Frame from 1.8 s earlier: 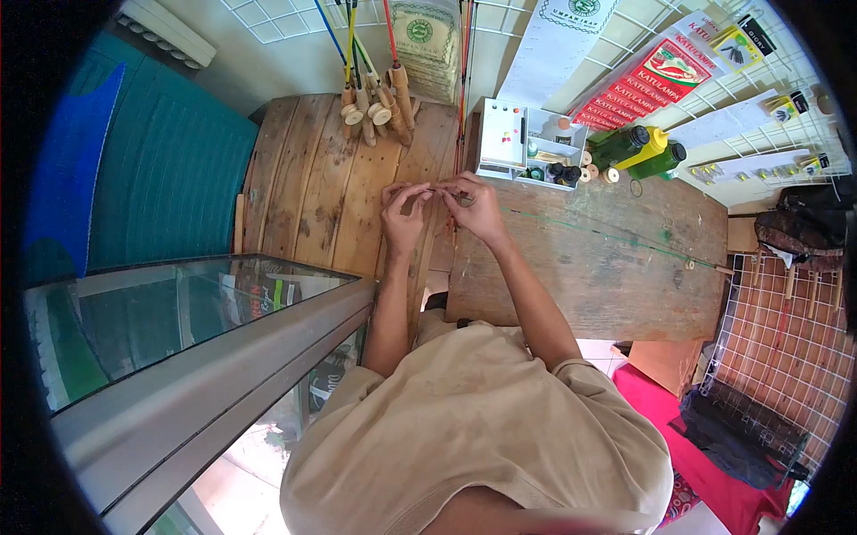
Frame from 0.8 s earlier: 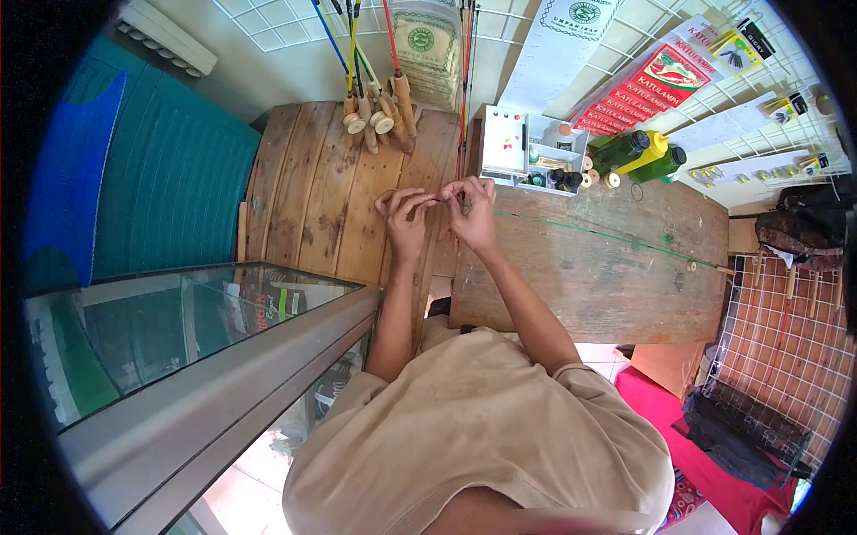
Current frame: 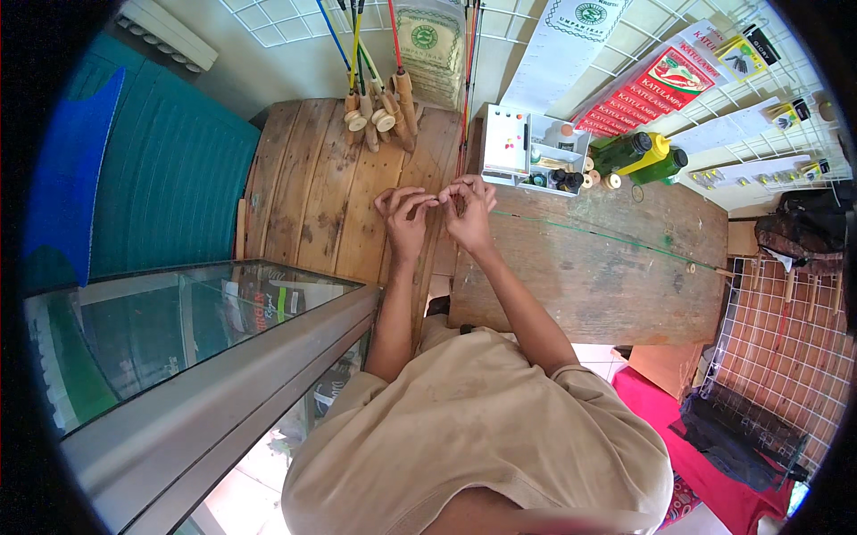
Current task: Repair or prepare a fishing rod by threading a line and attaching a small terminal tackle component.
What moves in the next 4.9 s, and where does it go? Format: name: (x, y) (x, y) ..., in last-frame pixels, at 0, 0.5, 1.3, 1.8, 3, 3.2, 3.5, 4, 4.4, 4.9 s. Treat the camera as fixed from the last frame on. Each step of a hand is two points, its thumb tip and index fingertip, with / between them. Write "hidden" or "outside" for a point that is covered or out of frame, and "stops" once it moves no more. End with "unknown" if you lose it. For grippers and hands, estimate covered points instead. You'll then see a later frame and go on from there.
thin green fishing rod: (589, 231) (589, 231) (589, 224) (590, 222) (612, 234) stops
small red-orange bead float: (509, 144) (509, 144) (509, 144) (509, 144) (509, 144) (508, 146) (499, 153) (482, 167) (481, 179) (481, 182)
left hand: (428, 204)/(429, 198) (426, 205)/(429, 198) (427, 207)/(428, 200) (423, 197)/(422, 193) (442, 182)/(437, 173) (445, 180)/(441, 172) (441, 179)/(446, 174) (450, 177)/(442, 164) (450, 178)/(453, 177) (462, 181)/(459, 176)
right hand: (444, 203)/(444, 198) (442, 202)/(444, 198) (445, 205)/(439, 194) (445, 202)/(440, 193) (512, 168)/(508, 156) (515, 157)/(507, 144) (510, 153)/(502, 145) (484, 171)/(483, 162) (478, 184)/(480, 175) (477, 186)/(480, 179)

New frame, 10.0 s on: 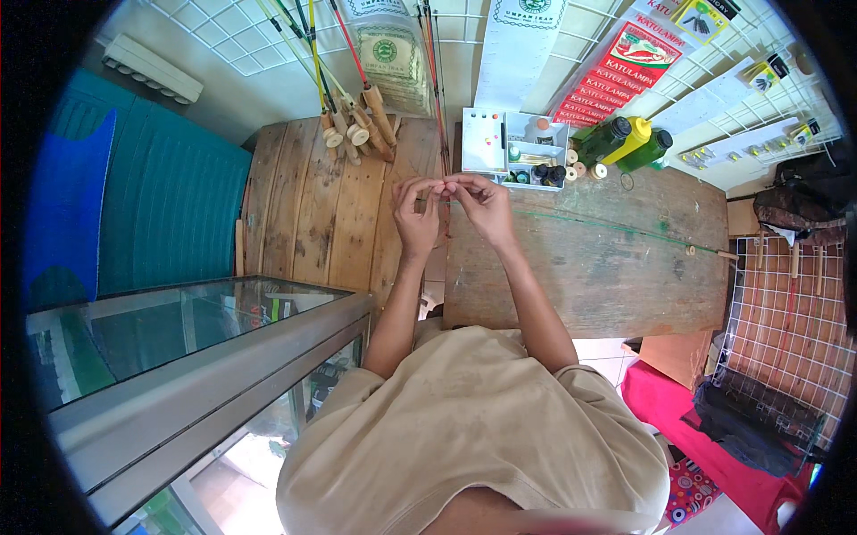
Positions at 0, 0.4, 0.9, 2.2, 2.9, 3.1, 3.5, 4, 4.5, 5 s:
left hand: (439, 187)/(435, 184) (442, 189)/(437, 186) (441, 190)/(438, 185) (415, 194)/(413, 185) (408, 199)/(407, 191) (409, 200)/(407, 191) (410, 200)/(408, 192) (409, 199)/(408, 191) (426, 197)/(425, 188) (487, 209)/(487, 201)
right hand: (450, 187)/(444, 180) (454, 192)/(448, 183) (454, 191)/(451, 183) (469, 167)/(466, 166) (470, 174)/(469, 171) (479, 172)/(479, 168) (489, 185)/(490, 179) (498, 194)/(499, 188) stops

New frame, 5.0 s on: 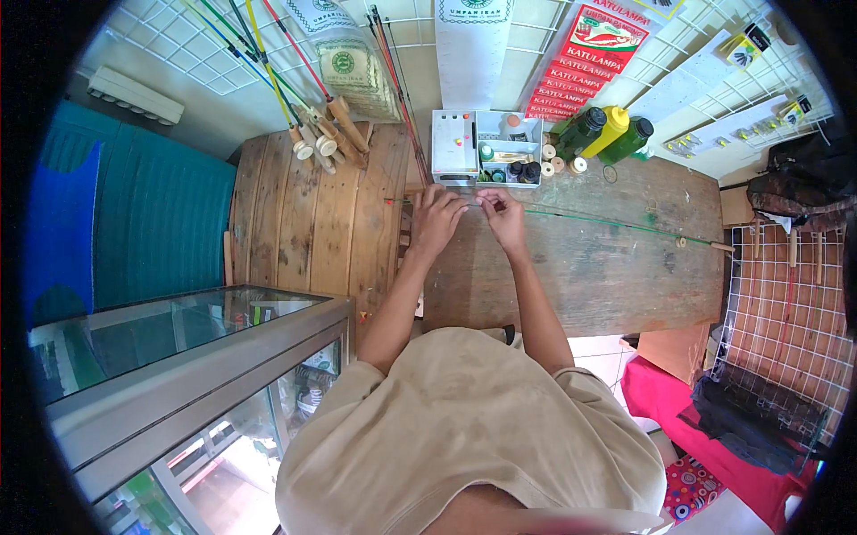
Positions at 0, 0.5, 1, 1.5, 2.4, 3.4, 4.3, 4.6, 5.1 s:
left hand: (463, 210)/(463, 202) (468, 208)/(468, 202) (466, 208)/(465, 201) (461, 207)/(462, 200) (411, 200)/(410, 194) (408, 201)/(405, 190) (424, 194)/(424, 187) (397, 190)/(395, 183) (401, 189)/(400, 183)
right hand: (477, 199)/(478, 194) (484, 200)/(485, 192) (484, 200)/(486, 195) (482, 199)/(485, 192) (466, 189)/(466, 185) (470, 185)/(469, 184) (447, 191)/(440, 180) (442, 200)/(436, 193) (433, 197)/(415, 185)

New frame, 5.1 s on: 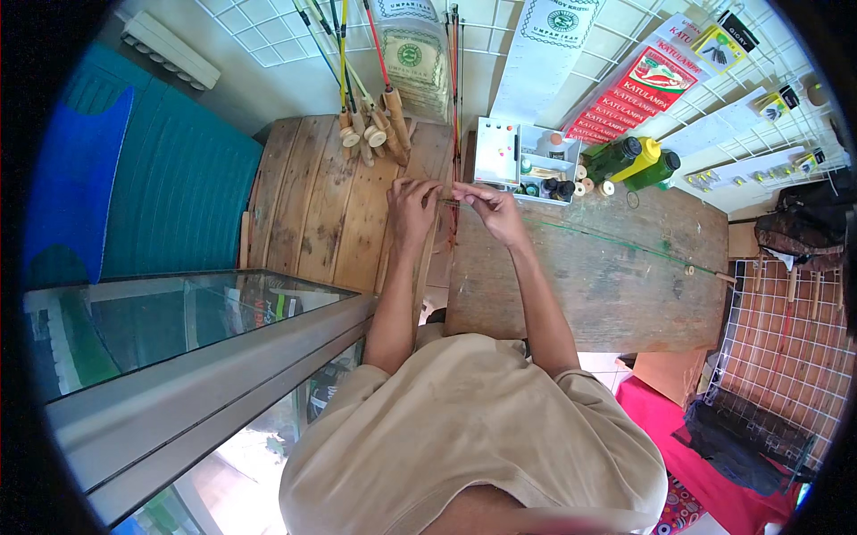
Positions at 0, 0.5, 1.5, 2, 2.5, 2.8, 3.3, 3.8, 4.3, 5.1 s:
left hand: (438, 190)/(437, 184) (437, 190)/(443, 182) (426, 191)/(426, 184) (419, 192)/(418, 184) (417, 188)/(416, 181) (418, 187)/(414, 180) (420, 185)/(416, 181) (415, 184)/(412, 181) (416, 193)/(409, 180) (418, 197)/(415, 191)
right hand: (470, 203)/(455, 188) (470, 203)/(453, 193) (450, 191)/(449, 187) (445, 192)/(443, 184) (436, 195)/(435, 189) (436, 197)/(434, 189) (431, 196)/(431, 188) stops

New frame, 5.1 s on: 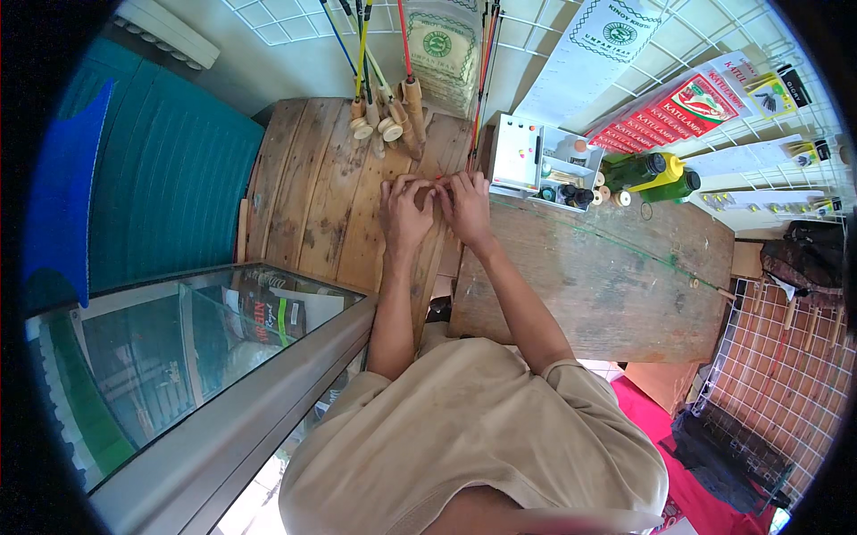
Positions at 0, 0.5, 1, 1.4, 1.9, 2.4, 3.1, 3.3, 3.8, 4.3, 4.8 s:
left hand: (429, 192)/(427, 186) (428, 188)/(424, 183) (428, 189)/(424, 183) (429, 190)/(425, 184) (431, 189)/(426, 183) (436, 192)/(436, 179) (438, 190)/(444, 175) (446, 189)/(445, 174) (436, 182)/(437, 173) (434, 183)/(426, 177) (443, 183)/(434, 168)
right hand: (439, 191)/(443, 185) (440, 197)/(443, 190) (441, 190)/(439, 180) (440, 194)/(438, 182) (456, 171)/(459, 172) (479, 154)/(480, 154) (476, 155)/(474, 154) (474, 155)/(473, 154) (484, 158)/(481, 156) (492, 157)/(491, 155) (484, 158)/(483, 156)

